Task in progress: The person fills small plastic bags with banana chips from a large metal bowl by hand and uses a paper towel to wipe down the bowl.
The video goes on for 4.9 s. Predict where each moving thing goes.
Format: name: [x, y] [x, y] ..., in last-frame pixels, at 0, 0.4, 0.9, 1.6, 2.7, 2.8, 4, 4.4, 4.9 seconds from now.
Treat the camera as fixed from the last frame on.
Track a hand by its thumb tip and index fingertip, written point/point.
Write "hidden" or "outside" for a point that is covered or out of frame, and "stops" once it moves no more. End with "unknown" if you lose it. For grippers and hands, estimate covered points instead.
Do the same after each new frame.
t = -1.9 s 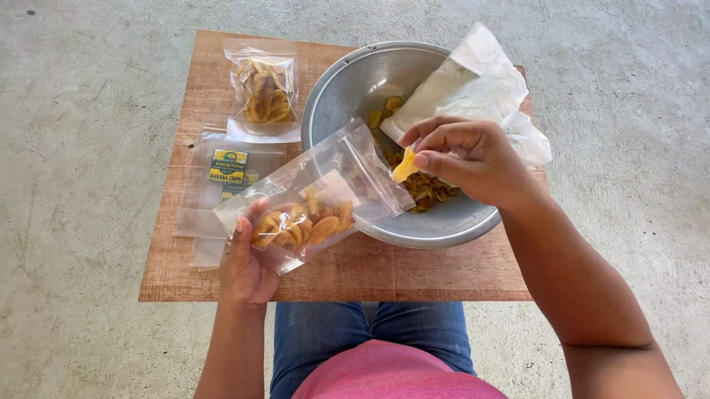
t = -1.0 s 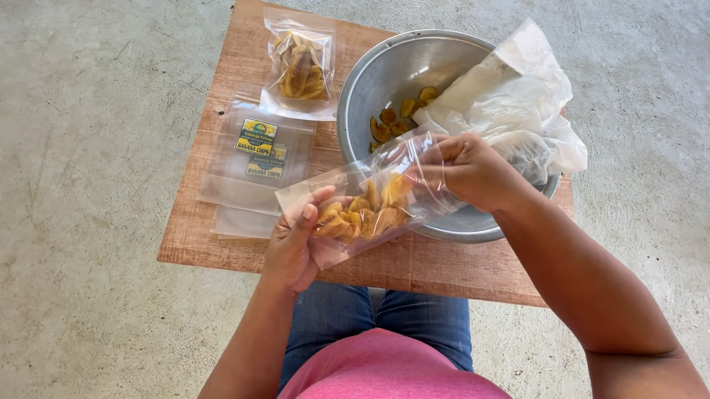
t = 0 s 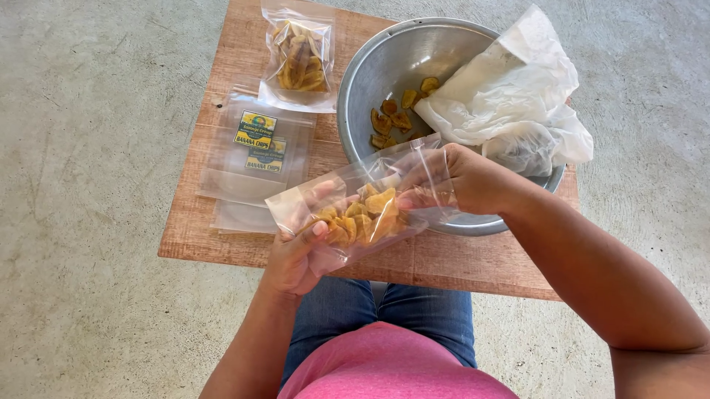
clear zip bag partly filled with banana chips: [364, 205] [383, 209] [387, 209] [396, 206] [397, 192] [383, 186] [342, 167] [340, 166] [343, 179]
small yellow banana chip: [380, 202] [390, 205] [390, 204] [375, 201] [353, 202] [335, 197] [296, 187] [294, 186] [301, 193]
left hand: [325, 224]/[333, 185] [327, 220]/[343, 189] [325, 222]/[346, 192] [328, 219]/[353, 194] [324, 221]/[359, 199] [307, 217]/[344, 197] [280, 211]/[310, 185] [278, 210]/[305, 183] [284, 218]/[312, 188]
right hand: [407, 205]/[399, 192] [428, 203]/[406, 192] [444, 196]/[410, 197] [463, 185]/[422, 192] [456, 186]/[423, 164] [462, 162]/[435, 137] [453, 179]/[449, 175] [435, 204]/[444, 187] [440, 189]/[441, 180]

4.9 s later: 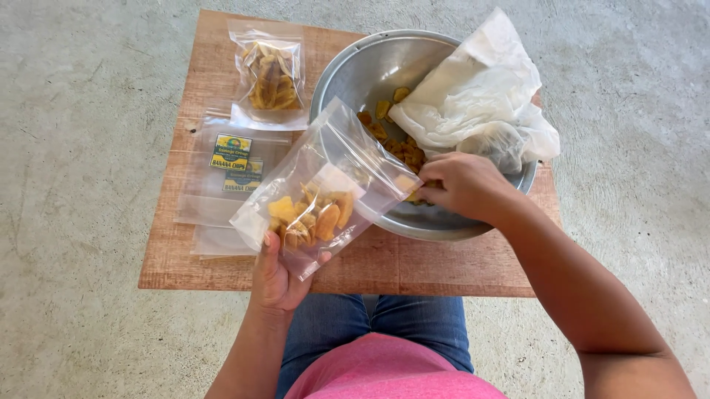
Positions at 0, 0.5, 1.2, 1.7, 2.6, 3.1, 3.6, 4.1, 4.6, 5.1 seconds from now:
clear zip bag partly filled with banana chips: [324, 192] [339, 204] [349, 213] [348, 214] [364, 218] [374, 215] [379, 222] [385, 225] [393, 229] [401, 228]
small yellow banana chip: [283, 208] [299, 215] [311, 222] [311, 223] [329, 222] [336, 221] [343, 224] [346, 229] [353, 232] [352, 236]
large yellow banana chip: [408, 186] [459, 170] [458, 192] [444, 198] [408, 190] [387, 206] [388, 213] [395, 212] [404, 220] [402, 212]
left hand: [267, 235]/[295, 202] [285, 240]/[301, 209] [296, 243]/[309, 215] [296, 243]/[309, 213] [315, 243]/[329, 215] [320, 241]/[339, 222] [329, 243]/[347, 223] [328, 248]/[351, 225] [347, 256]/[357, 223] [350, 261]/[371, 235]
right hand: [421, 194]/[422, 184] [470, 170]/[468, 162] [471, 195]/[463, 185] [458, 200]/[454, 191] [433, 201]/[428, 194] [420, 199]/[405, 183] [419, 224]/[389, 191] [426, 216]/[408, 196] [429, 235]/[411, 200] [436, 229]/[420, 192]

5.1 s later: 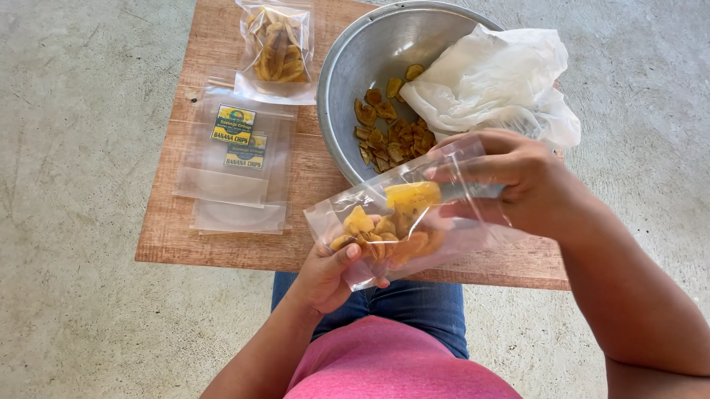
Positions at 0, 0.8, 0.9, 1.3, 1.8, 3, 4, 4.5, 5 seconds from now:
clear zip bag partly filled with banana chips: [408, 215] [416, 224] [416, 223] [407, 222] [386, 202] [318, 153] [375, 101] [394, 116] [386, 111]
small yellow banana chip: [357, 221] [368, 226] [369, 225] [357, 219] [340, 203] hidden hidden hidden hidden
large yellow banana chip: [413, 197] [402, 208] [401, 209] [392, 209] [368, 188] [287, 152] [350, 86] [384, 100] [379, 95]
thin pale banana chip: hidden hidden hidden hidden hidden hidden [496, 89] [491, 115] [480, 128]
left hand: [354, 246]/[376, 220] [365, 256]/[379, 219] [367, 256]/[379, 219] [356, 251]/[366, 212] [340, 229]/[344, 191] [274, 200]/[284, 166] [325, 129]/[324, 91] [346, 145]/[346, 104] [345, 140]/[346, 102]
right hand: [446, 216]/[432, 177] [458, 229]/[427, 204] [460, 233]/[422, 207] [463, 221]/[415, 204] [441, 208]/[406, 162] [433, 152]/[437, 146] [508, 85]/[509, 80] [500, 134]/[489, 128] [500, 124]/[493, 119]

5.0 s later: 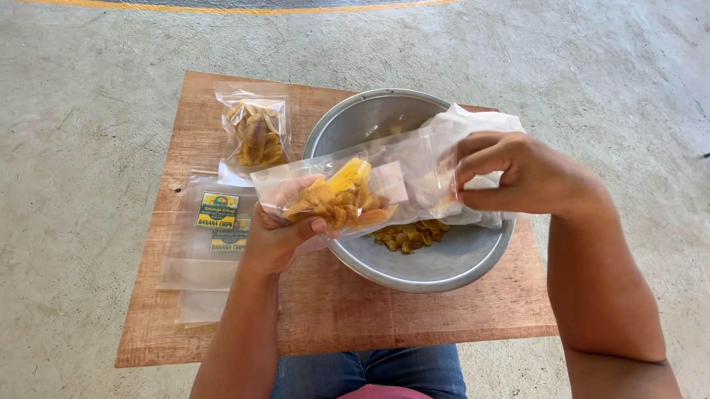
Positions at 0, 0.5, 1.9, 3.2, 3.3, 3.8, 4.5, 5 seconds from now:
clear zip bag partly filled with banana chips: [357, 188] [363, 191] [358, 189] [351, 171] [352, 173] [353, 185] [363, 200] [370, 203]
large yellow banana chip: [349, 175] [362, 179] [350, 179] [328, 166] [331, 167] [333, 178] [358, 192] [363, 192]
thin pale banana chip: [446, 202] [390, 187] hidden hidden hidden hidden hidden hidden
curved yellow banana chip: hidden hidden hidden hidden hidden [477, 162] [431, 202] [422, 207]
left hand: [321, 221]/[319, 182] [337, 229]/[332, 189] [320, 227]/[318, 182] [306, 215]/[304, 175] [308, 216]/[304, 173] [310, 224]/[305, 184] [332, 238]/[327, 196] [337, 239]/[332, 200]
right hand: [463, 197]/[457, 194] [409, 187]/[401, 180] [412, 188]/[383, 174] [411, 219]/[411, 176] [412, 207]/[400, 163] [493, 164]/[486, 166] [455, 204]/[444, 192] [443, 212]/[438, 206]

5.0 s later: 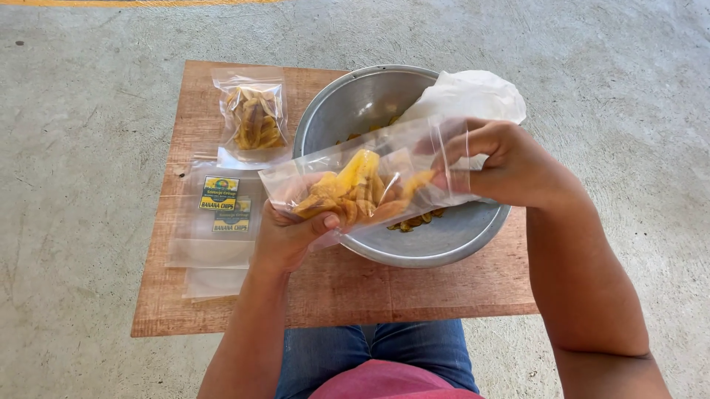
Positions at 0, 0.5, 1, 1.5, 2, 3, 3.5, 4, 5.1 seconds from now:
clear zip bag partly filled with banana chips: [366, 181] [368, 181] [370, 179] [367, 186] [363, 191] [372, 197] [374, 200] [361, 176] [314, 177]
crumpled white paper towel: [466, 106] [466, 106] [466, 106] [466, 106] [466, 106] [466, 106] [466, 106] [466, 106] [450, 128]
large yellow banana chip: [358, 170] [365, 171] [369, 171] [364, 176] [363, 181] [358, 186] [362, 187] [341, 172] [278, 174]
curved yellow banana chip: [417, 183] [400, 179] [396, 179] [392, 181] [387, 186] [379, 179] hidden hidden hidden
left hand: [333, 217]/[328, 180] [342, 222]/[339, 185] [347, 223]/[342, 187] [343, 222]/[337, 184] [336, 221]/[338, 181] [322, 229]/[331, 183] [330, 232]/[337, 187] [303, 218]/[314, 183] [241, 219]/[265, 184]
right hand: [439, 187]/[433, 181] [415, 185]/[407, 176] [417, 180]/[409, 167] [410, 181]/[400, 164] [405, 186]/[401, 179] [414, 193]/[387, 170] [423, 187]/[389, 174] [436, 223]/[392, 128] [448, 205]/[432, 131]

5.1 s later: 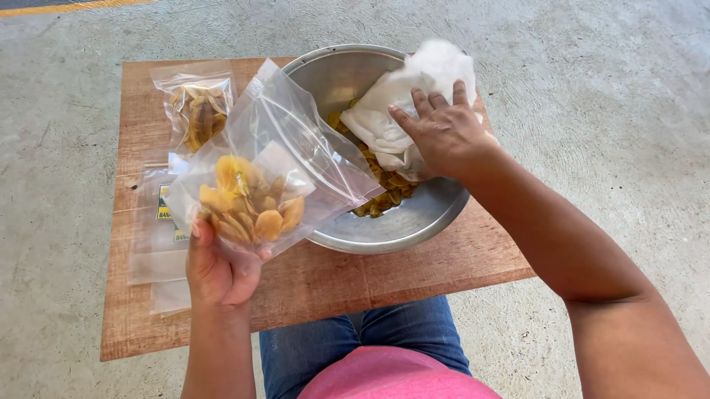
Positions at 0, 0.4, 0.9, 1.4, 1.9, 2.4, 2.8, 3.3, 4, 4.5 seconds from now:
clear zip bag partly filled with banana chips: [272, 172] [262, 167] [262, 164] [275, 160] [248, 161] [250, 156] [247, 161] [240, 161] [260, 164] [259, 164]
crumpled white paper towel: [410, 105] [409, 101] [391, 116] [392, 113] [396, 99] [360, 89] [382, 102] stops
large yellow banana chip: [233, 174] [222, 174] [223, 171] [243, 169] [215, 170] [209, 170] [207, 174] [207, 175] [218, 176] [217, 178]
left hand: [197, 224]/[222, 185] [190, 226]/[215, 190] [186, 225]/[216, 185] [206, 220]/[234, 184] [184, 225]/[211, 185] [178, 226]/[203, 187] [179, 230]/[205, 187] [186, 240]/[210, 199] [192, 238]/[219, 203] [192, 238]/[218, 206]
right hand: [419, 185]/[394, 111] [427, 134]/[406, 91] [395, 147]/[397, 98] [395, 146]/[396, 96] [407, 140]/[419, 90] [376, 128]/[355, 79] [413, 177]/[392, 124] [536, 293]/[511, 249] outside [613, 379]/[572, 377]

